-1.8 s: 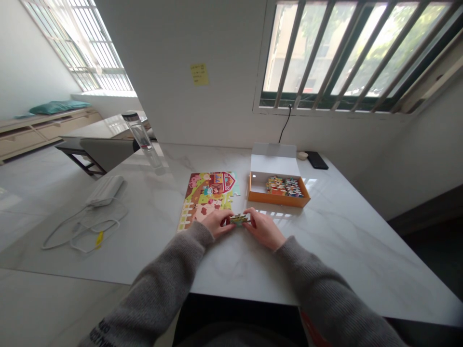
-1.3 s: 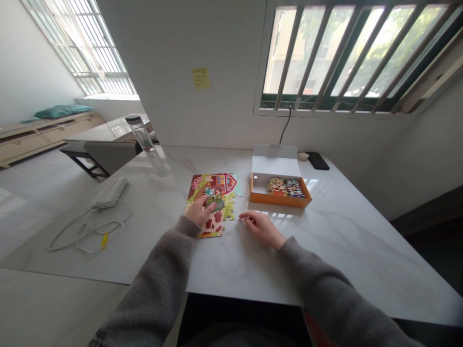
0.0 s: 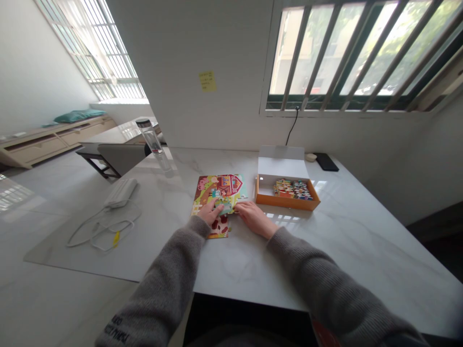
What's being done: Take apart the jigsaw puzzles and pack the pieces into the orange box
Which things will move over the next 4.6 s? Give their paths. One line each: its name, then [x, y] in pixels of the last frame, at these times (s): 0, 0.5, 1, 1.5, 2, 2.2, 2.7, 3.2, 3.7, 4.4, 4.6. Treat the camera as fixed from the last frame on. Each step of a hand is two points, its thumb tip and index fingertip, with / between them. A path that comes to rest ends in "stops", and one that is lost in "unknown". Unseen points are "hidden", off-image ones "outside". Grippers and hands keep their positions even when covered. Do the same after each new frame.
stack of jigsaw pieces: [224, 207] [224, 205] [224, 210] [229, 213] [235, 218] [240, 216] [249, 222] stops
green jigsaw piece: hidden hidden [232, 217] [241, 206] [239, 210] hidden hidden hidden hidden hidden hidden
right hand: [238, 213]/[233, 213] [241, 213]/[236, 215] [239, 222]/[235, 224] [248, 214]/[244, 215] [250, 221]/[243, 223] [253, 222]/[247, 217] [254, 226]/[250, 220] [250, 225]/[246, 223] [251, 224]/[249, 224] stops

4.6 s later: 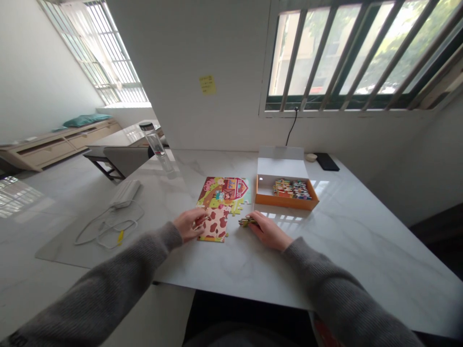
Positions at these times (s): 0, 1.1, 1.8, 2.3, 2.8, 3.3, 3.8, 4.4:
stack of jigsaw pieces: [246, 222] [254, 214] stops
yellow fence jigsaw piece: [200, 223] [248, 220] hidden hidden hidden hidden hidden hidden
left hand: [199, 228]/[202, 225] [242, 222]/[242, 222] [239, 221]/[239, 220] [212, 238]/[215, 229] [220, 230]/[219, 230] [227, 228]/[233, 221] [244, 220]/[252, 208] [243, 219]/[247, 216]
right hand: [250, 224]/[248, 225] [256, 217]/[255, 216] stops

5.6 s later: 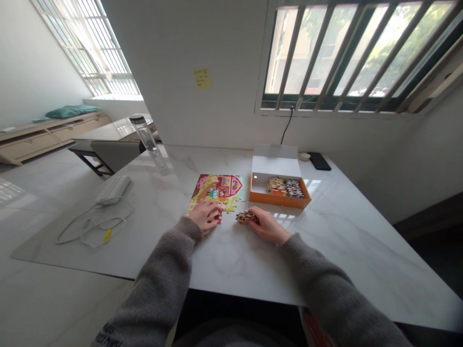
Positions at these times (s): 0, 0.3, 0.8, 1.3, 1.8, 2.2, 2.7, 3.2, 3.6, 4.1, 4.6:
left hand: [215, 219]/[219, 212] [214, 224]/[220, 219] [213, 214]/[216, 213] [243, 225]/[239, 219] [234, 218]/[237, 211] [237, 219]/[235, 221] [225, 210]/[225, 207] [218, 206]/[221, 204] [220, 207]/[221, 206] [221, 202]/[224, 200] [239, 206]/[245, 199]

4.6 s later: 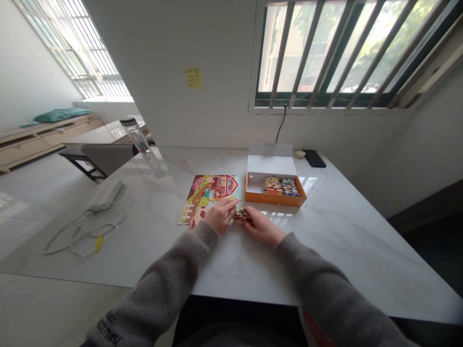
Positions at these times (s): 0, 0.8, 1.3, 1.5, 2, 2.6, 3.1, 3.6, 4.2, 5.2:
left hand: [234, 207]/[241, 200] [235, 215]/[234, 213] [236, 214]/[235, 203] [235, 214]/[233, 204] [236, 216]/[238, 213] [242, 219]/[249, 204] [229, 212]/[234, 199] [226, 210]/[226, 204] [225, 203]/[224, 204] [236, 213]/[237, 210]
right hand: [245, 222]/[240, 217] [248, 217]/[245, 209] [248, 218]/[243, 210] [249, 217]/[244, 209] [249, 219]/[242, 211] [247, 221]/[241, 212] [245, 222]/[241, 217] [245, 222]/[241, 218] [245, 221]/[241, 215] [249, 214]/[245, 208]

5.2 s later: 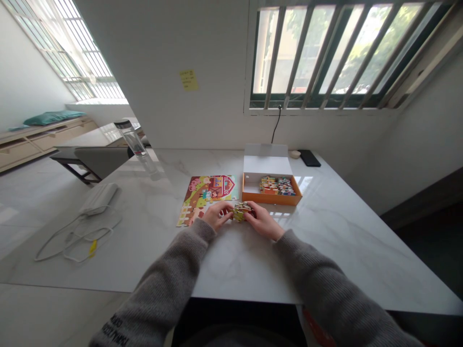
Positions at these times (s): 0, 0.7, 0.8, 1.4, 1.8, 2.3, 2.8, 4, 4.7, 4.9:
red barn jigsaw piece: [226, 193] [226, 193] [226, 192] [224, 189] [223, 187] [229, 193] [236, 202] hidden hidden hidden
left hand: [233, 213]/[233, 210] [229, 208]/[230, 206] [229, 207]/[229, 200] [223, 200]/[226, 193] [222, 190]/[226, 187] [242, 217]/[247, 202] [234, 208]/[233, 193] [236, 217]/[240, 204] [196, 229]/[201, 218] [196, 237]/[202, 226]

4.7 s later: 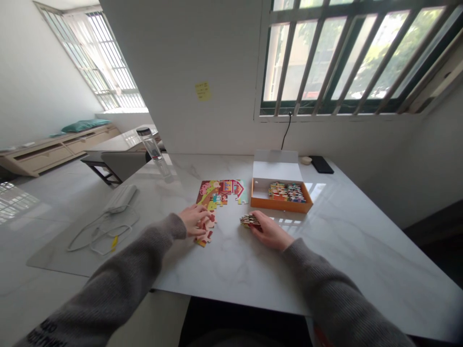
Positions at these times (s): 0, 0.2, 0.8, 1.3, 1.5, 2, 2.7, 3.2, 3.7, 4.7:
pink and orange jigsaw piece: [202, 242] [204, 241] [229, 229] hidden hidden hidden hidden hidden hidden hidden
fence and cow jigsaw piece: hidden hidden hidden [196, 222] [196, 222] [196, 222] [197, 219] [198, 216] [229, 225] hidden
left hand: [206, 231]/[211, 221] [206, 239]/[212, 228] [233, 232]/[230, 231] [243, 229]/[241, 227] [243, 227]/[241, 216] [245, 231]/[248, 214] [199, 227]/[204, 218] [197, 218]/[203, 215] [231, 223]/[225, 225] [242, 227]/[238, 225]

